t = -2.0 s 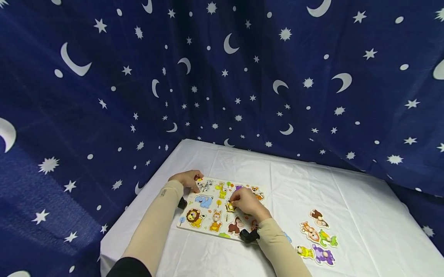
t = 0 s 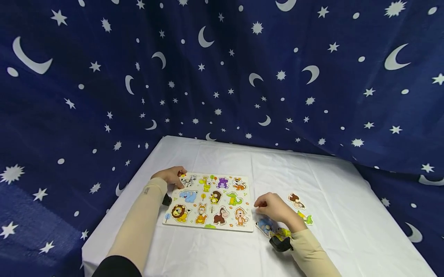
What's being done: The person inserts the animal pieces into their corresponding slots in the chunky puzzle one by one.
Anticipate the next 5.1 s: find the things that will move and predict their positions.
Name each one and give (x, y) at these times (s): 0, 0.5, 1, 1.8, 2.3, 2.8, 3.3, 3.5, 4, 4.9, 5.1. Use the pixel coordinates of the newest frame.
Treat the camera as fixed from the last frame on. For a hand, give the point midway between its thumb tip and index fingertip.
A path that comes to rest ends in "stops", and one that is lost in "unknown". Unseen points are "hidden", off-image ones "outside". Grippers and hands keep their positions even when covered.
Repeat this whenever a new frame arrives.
blue elephant piece: (266, 224) (266, 224) (266, 224) (262, 221) (258, 218) (248, 215) (239, 212) (236, 209) (231, 207) (224, 204) (222, 203)
right hand: (261, 212) (271, 234) (274, 232) (270, 226) (264, 222) (254, 218) (246, 213) (244, 211) (238, 211) (229, 208) (227, 206)

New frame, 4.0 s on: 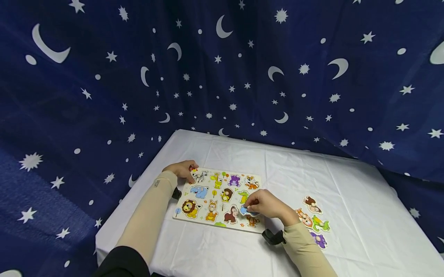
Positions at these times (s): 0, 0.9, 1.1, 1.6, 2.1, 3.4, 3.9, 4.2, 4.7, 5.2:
blue elephant piece: (246, 209) (237, 205) (235, 203) (230, 201) (226, 199) (217, 196) (213, 195) (211, 195) (209, 194) (205, 193)
right hand: (252, 212) (242, 208) (240, 206) (233, 204) (229, 201) (219, 198) (215, 196) (214, 196) (212, 195) (206, 193)

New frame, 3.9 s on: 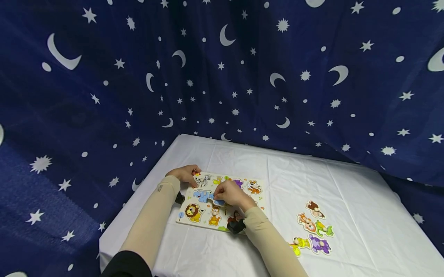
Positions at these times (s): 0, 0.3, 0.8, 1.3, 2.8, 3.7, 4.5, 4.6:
blue elephant piece: (216, 199) (214, 198) (212, 197) (208, 196) (200, 195) (199, 194) (202, 196) (202, 196)
right hand: (218, 200) (217, 200) (215, 198) (209, 197) (203, 197) (202, 197) (214, 199) (217, 201)

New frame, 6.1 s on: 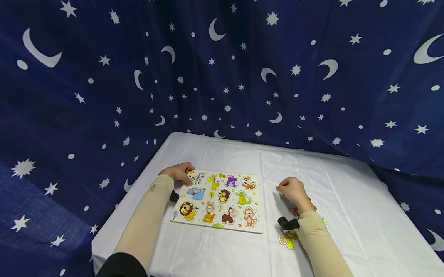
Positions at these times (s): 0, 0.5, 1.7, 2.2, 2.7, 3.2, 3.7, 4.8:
dark brown gorilla piece: hidden hidden (308, 201) (306, 200) (303, 202) (300, 200) (296, 200) (283, 200)
right hand: (284, 191) (304, 197) (314, 204) (314, 204) (312, 203) (311, 201) (305, 200) (291, 200)

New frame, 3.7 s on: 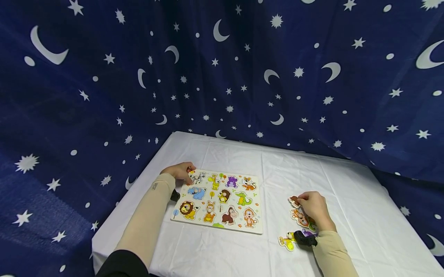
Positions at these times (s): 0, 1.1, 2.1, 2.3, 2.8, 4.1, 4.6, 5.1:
dark brown gorilla piece: (296, 202) (283, 202) (273, 203) (271, 204) (266, 205) (250, 210) (244, 212) (234, 214)
right hand: (306, 202) (292, 201) (280, 203) (279, 203) (273, 204) (255, 209) (248, 210) (238, 212)

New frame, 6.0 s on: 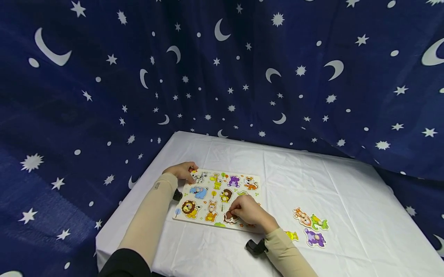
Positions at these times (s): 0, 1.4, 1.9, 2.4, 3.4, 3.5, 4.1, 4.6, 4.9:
right hand: (235, 215) (240, 209) (235, 215) (234, 216) (235, 215) (237, 215) (263, 221) (284, 239) (290, 243)

